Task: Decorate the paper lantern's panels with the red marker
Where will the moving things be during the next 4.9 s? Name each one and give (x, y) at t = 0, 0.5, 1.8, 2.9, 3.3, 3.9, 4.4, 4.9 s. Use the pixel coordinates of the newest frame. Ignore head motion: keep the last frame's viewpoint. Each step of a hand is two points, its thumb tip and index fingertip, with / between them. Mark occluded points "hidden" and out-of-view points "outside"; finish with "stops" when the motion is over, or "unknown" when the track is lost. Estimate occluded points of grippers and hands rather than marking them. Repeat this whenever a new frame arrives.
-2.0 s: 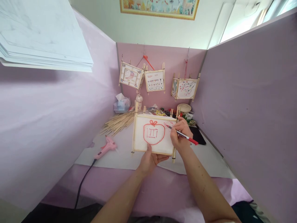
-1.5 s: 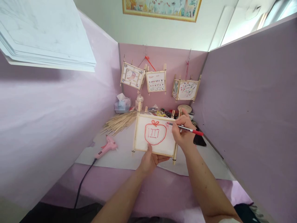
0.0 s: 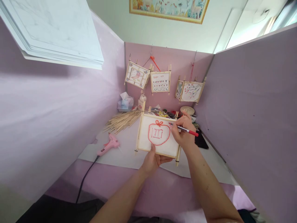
red and white marker: (184, 129) (184, 130) (188, 131) (188, 132) (188, 132) (194, 133) (204, 141) (189, 136)
left hand: (153, 143)/(168, 143) (153, 143)/(167, 143) (154, 143)/(167, 143) (154, 143)/(167, 142) (154, 143)/(168, 143) (154, 143)/(168, 144) (160, 149)/(169, 148) (163, 149)/(167, 148)
right hand: (174, 125)/(177, 129) (173, 125)/(176, 129) (177, 125)/(180, 129) (178, 124)/(180, 129) (177, 125)/(180, 129) (182, 125)/(185, 130) (196, 132)/(199, 131) (186, 132)/(185, 129)

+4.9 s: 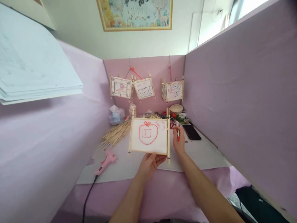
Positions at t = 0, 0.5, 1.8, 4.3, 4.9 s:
stick-framed paper lantern with red apple drawing: (149, 134) (154, 138) (154, 141) (158, 141) (163, 138)
red and white marker: (179, 133) hidden hidden (185, 133) (164, 153)
left hand: (156, 152)/(160, 150) (163, 158)/(168, 154) (165, 162)/(170, 159) (142, 157)/(145, 150) (150, 155)/(155, 150)
right hand: (175, 130)/(175, 127) (169, 135)/(167, 135) unknown

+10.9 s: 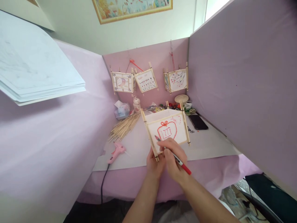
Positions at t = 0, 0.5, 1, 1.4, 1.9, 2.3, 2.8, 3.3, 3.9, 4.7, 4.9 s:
red and white marker: (174, 156) (169, 144) (168, 143) (167, 143) (168, 142) (168, 142) (167, 142) (164, 142) stops
right hand: (167, 149)/(158, 144) (162, 139)/(164, 137) (162, 137)/(163, 136) (161, 136)/(162, 135) (162, 135)/(162, 136) (162, 136)/(163, 136) (162, 136)/(162, 135) (160, 136)/(159, 135) stops

